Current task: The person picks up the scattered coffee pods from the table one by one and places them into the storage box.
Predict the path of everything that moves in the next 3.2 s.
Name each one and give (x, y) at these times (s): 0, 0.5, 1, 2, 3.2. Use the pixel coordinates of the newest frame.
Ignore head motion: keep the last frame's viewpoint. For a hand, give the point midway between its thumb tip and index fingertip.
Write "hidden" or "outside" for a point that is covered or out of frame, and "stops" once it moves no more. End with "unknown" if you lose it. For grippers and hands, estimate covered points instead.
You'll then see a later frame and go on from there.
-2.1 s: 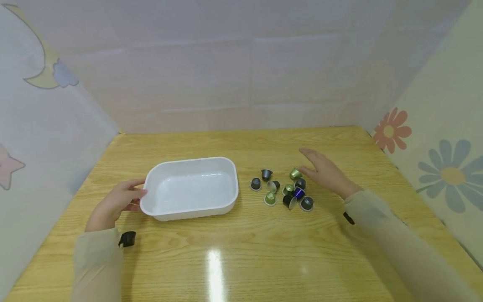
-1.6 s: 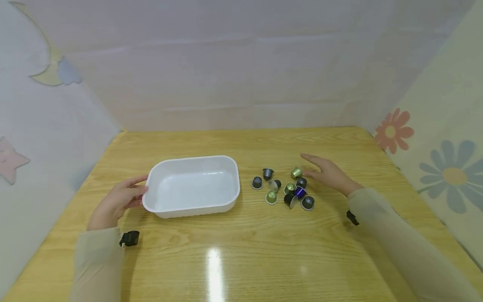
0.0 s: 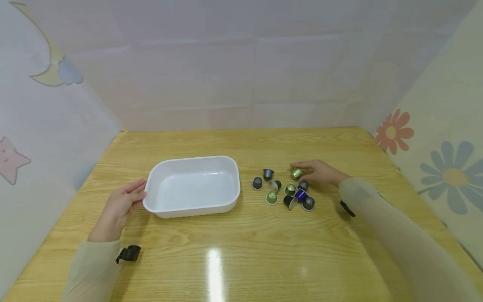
light green coffee pod: (297, 174) (300, 169) (293, 159) (258, 156) (223, 169)
right hand: (300, 172) (303, 169) (297, 159) (260, 155) (225, 170)

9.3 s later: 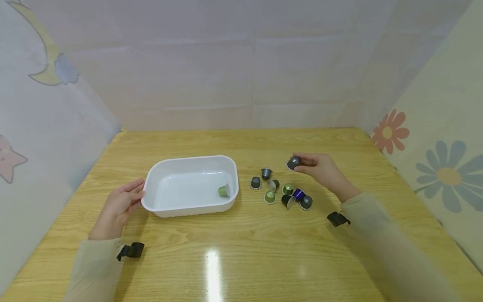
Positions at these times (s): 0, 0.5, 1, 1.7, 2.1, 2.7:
dark gray coffee pod: (294, 162) (273, 159) (260, 159) (237, 161) (230, 160) (217, 162)
right hand: (298, 161) (279, 158) (266, 157) (243, 159) (235, 160) (221, 162)

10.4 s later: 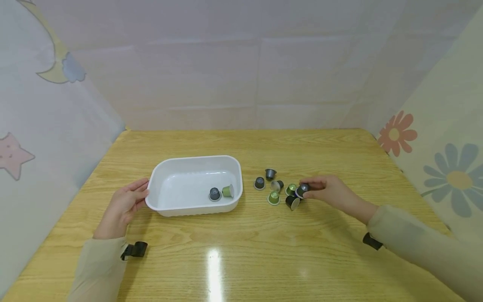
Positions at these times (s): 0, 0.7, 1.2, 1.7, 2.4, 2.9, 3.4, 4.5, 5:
dark gray coffee pod: (303, 190) (274, 179) (255, 176) (241, 169) (223, 164) (214, 165) (214, 165) (220, 184) (220, 184)
right hand: (306, 189) (278, 178) (259, 175) (244, 168) (225, 163) (216, 164) (216, 165) (243, 159) (265, 162)

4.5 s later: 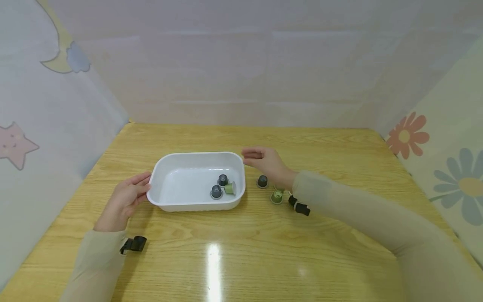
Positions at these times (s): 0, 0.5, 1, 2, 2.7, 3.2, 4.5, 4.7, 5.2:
purple coffee pod: (305, 195) (305, 195) (305, 195) (305, 195) (305, 195) (305, 194) (305, 183) (299, 179) (280, 175)
right hand: (248, 156) (270, 160) (285, 165) (308, 179) (310, 190) (307, 193) (308, 183) (301, 179) (282, 175)

